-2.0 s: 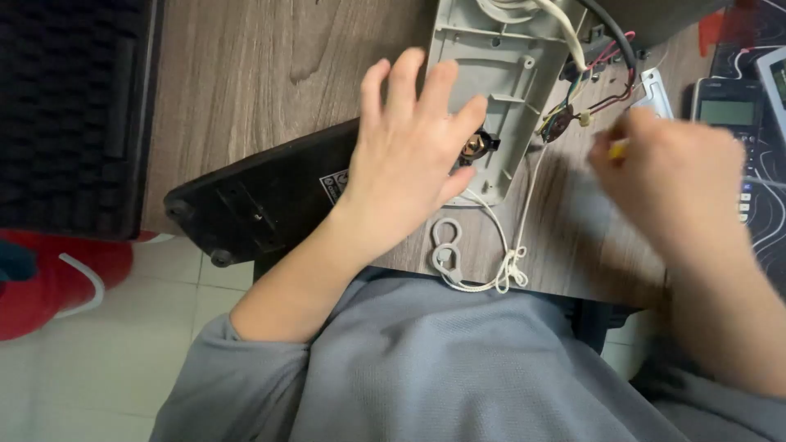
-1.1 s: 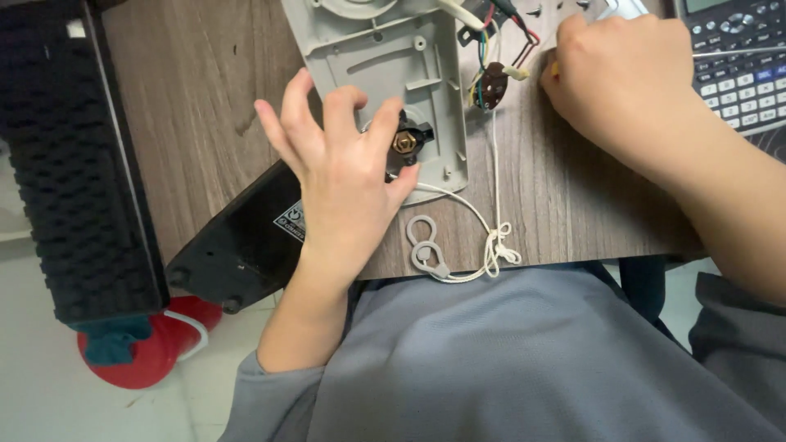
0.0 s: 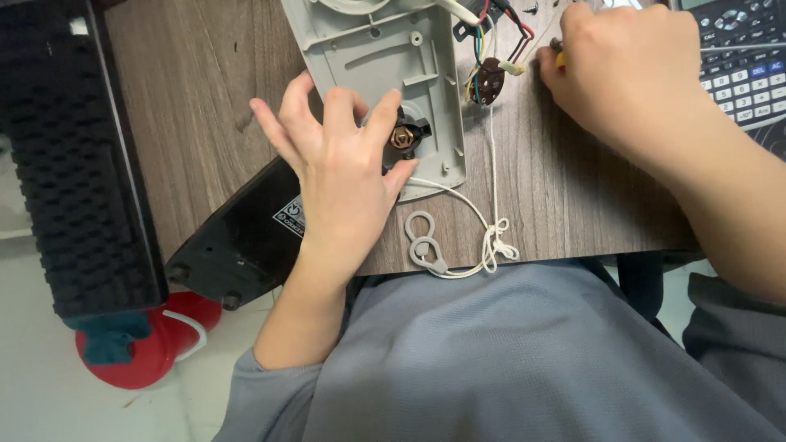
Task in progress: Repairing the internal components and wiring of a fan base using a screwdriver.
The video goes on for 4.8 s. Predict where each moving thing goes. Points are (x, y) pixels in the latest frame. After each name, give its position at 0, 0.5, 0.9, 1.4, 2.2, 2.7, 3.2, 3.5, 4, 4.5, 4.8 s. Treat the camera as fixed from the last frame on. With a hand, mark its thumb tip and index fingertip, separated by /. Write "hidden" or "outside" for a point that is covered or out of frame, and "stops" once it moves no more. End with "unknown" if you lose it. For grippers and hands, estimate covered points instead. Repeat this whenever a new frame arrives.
yellow-handled screwdriver: (561, 59) (623, 113) (543, 112) (544, 104) (560, 163) (451, 165) (455, 157) (451, 160) (452, 155) (557, 133) (478, 165)
left hand: (409, 168)/(395, 101) (412, 169)/(371, 121) (397, 168)/(370, 125) (399, 169)/(376, 110) (399, 153)/(366, 124) (381, 137)/(367, 140) (382, 139)/(367, 138) (383, 139)/(369, 136) (382, 140)/(371, 136) (380, 141)/(363, 128) (379, 144)/(369, 108)
right hand: (550, 50)/(592, 43) (476, 133)/(508, 151) (441, 127)/(428, 118) (453, 120)/(452, 139) (532, 132)/(513, 129) (413, 124)/(428, 131) (427, 133)/(420, 130) (422, 130)/(424, 131) (428, 137)/(431, 130) (496, 115)/(507, 102) (464, 144)/(448, 108)

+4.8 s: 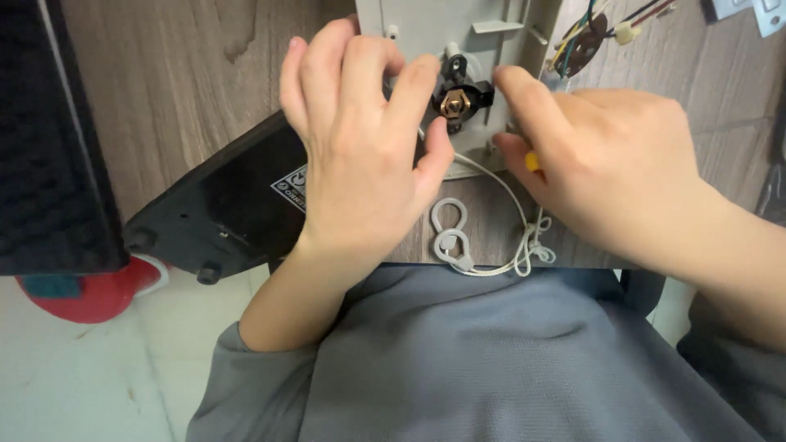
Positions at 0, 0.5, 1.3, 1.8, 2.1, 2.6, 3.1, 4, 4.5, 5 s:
yellow-handled screwdriver: (534, 161) (520, 156) (512, 155) (507, 154) (509, 154) (509, 153) (510, 152) (509, 152) (509, 151) (518, 149)
left hand: (425, 122)/(427, 75) (432, 134)/(407, 98) (436, 141)/(405, 96) (438, 133)/(404, 107) (437, 136)/(405, 109) (434, 132)/(408, 106) (435, 136)/(420, 93) (440, 134)/(404, 114) (435, 129)/(405, 110) (437, 135)/(432, 54)
right hand: (519, 131)/(513, 83) (496, 120)/(498, 78) (474, 119)/(498, 84) (476, 114)/(497, 83) (474, 116)/(496, 85) (474, 114)/(496, 82) (474, 117)/(496, 79) (474, 114)/(496, 78) (475, 114)/(496, 81) (489, 116)/(498, 75)

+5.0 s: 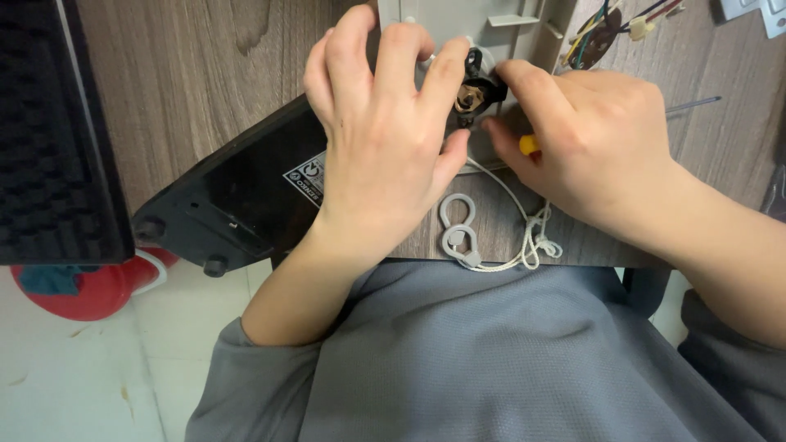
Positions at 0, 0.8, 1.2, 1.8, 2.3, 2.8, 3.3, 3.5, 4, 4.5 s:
yellow-handled screwdriver: (529, 145) (622, 184) (629, 209) (651, 182) (632, 200) (645, 203) (527, 227) stops
white pull cord with gray ring: (512, 195) (473, 175) (482, 198) (490, 183) (481, 205) (490, 213) (491, 203) (492, 199) (488, 207) (493, 189)
left hand: (450, 129)/(452, 46) (413, 108)/(436, 44) (422, 101)/(429, 14) (415, 98)/(431, 26) (409, 98)/(429, 39) (409, 101)/(428, 58) (448, 127)/(441, 79) (438, 127)/(435, 79) (450, 129)/(431, 98) (445, 125)/(441, 80)
right hand: (500, 112)/(512, 71) (505, 179)/(509, 204) (520, 212)/(519, 230) (503, 186)/(533, 208) (510, 210)/(522, 230) (512, 214)/(537, 231) (500, 197)/(540, 212) (499, 196)/(540, 211) (496, 197)/(534, 208) (494, 196)/(533, 208)

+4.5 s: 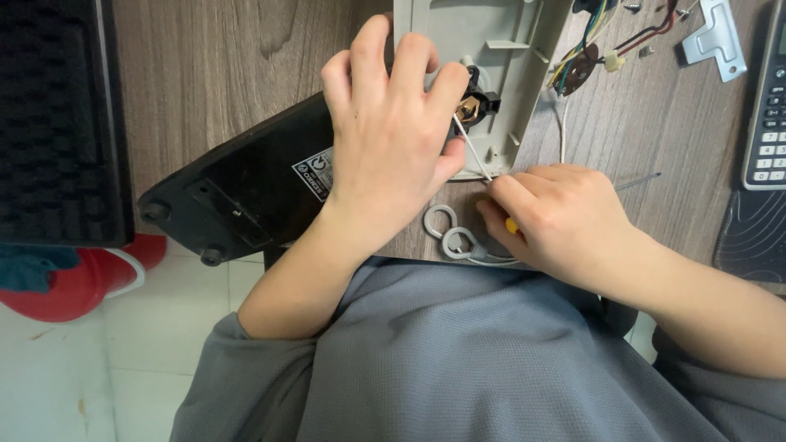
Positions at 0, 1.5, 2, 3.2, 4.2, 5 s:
white pull cord with gray ring: (486, 177) (482, 180) (493, 172) (495, 175) (501, 173) (503, 172)
left hand: (445, 130)/(445, 84) (446, 139)/(433, 94) (448, 134)/(441, 82) (447, 139)/(420, 105) (447, 134)/(443, 81) (452, 136)/(436, 86)

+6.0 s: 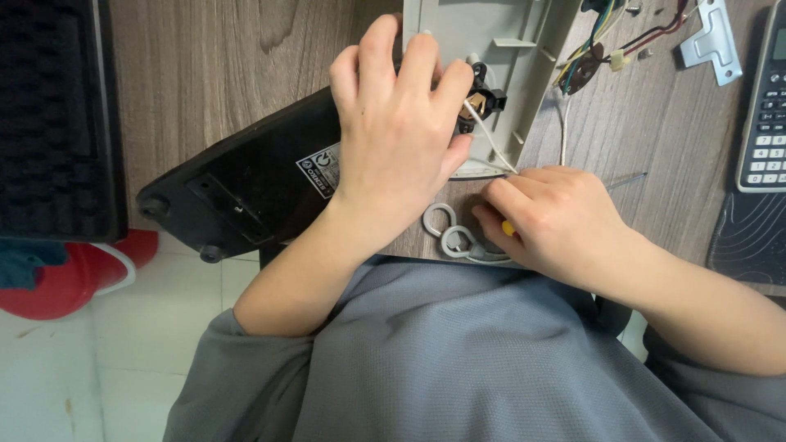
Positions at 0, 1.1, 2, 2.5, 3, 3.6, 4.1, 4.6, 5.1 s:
yellow-handled screwdriver: (508, 227) (643, 116) (513, 135) (515, 135) (519, 137) (527, 137) (538, 124) (560, 96) (553, 99)
gray plastic fan base housing: (484, 29) (478, 31) (479, 24) (477, 22) (478, 22) (475, 20) (489, 14) (478, 21) (475, 22)
left hand: (452, 130)/(446, 82) (447, 124)/(471, 54) (458, 127)/(479, 51) (458, 128)/(483, 49) (459, 128)/(486, 47) (459, 126)/(484, 45) (460, 108)/(471, 28) (479, 65)/outside (474, 54)/outside
right hand: (479, 204)/(511, 211) (492, 93)/(505, 83) (514, 85)/(509, 91) (515, 90)/(512, 95) (502, 93)/(509, 91) (493, 88)/(510, 91) (506, 94)/(511, 84) (518, 78)/(559, 85) (523, 78)/(559, 91)

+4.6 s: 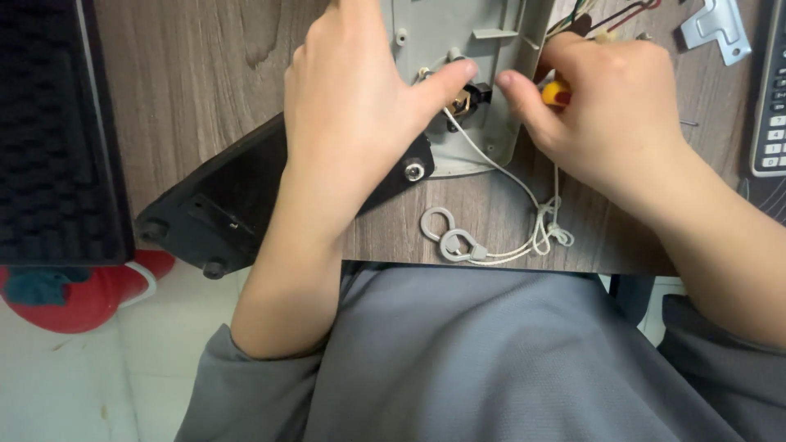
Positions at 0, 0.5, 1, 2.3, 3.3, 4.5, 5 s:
yellow-handled screwdriver: (555, 93) (548, 96) (536, 119) hidden (588, 148) (495, 73) (502, 73)
left hand: (465, 70)/(379, 8) (461, 58)/(386, 2) (463, 58)/(384, 4) (409, 35)/outside (401, 36)/outside (384, 41)/outside (380, 44)/outside
right hand: (510, 77)/(553, 81) (515, 76)/(554, 88) (482, 123)/(549, 79) unknown

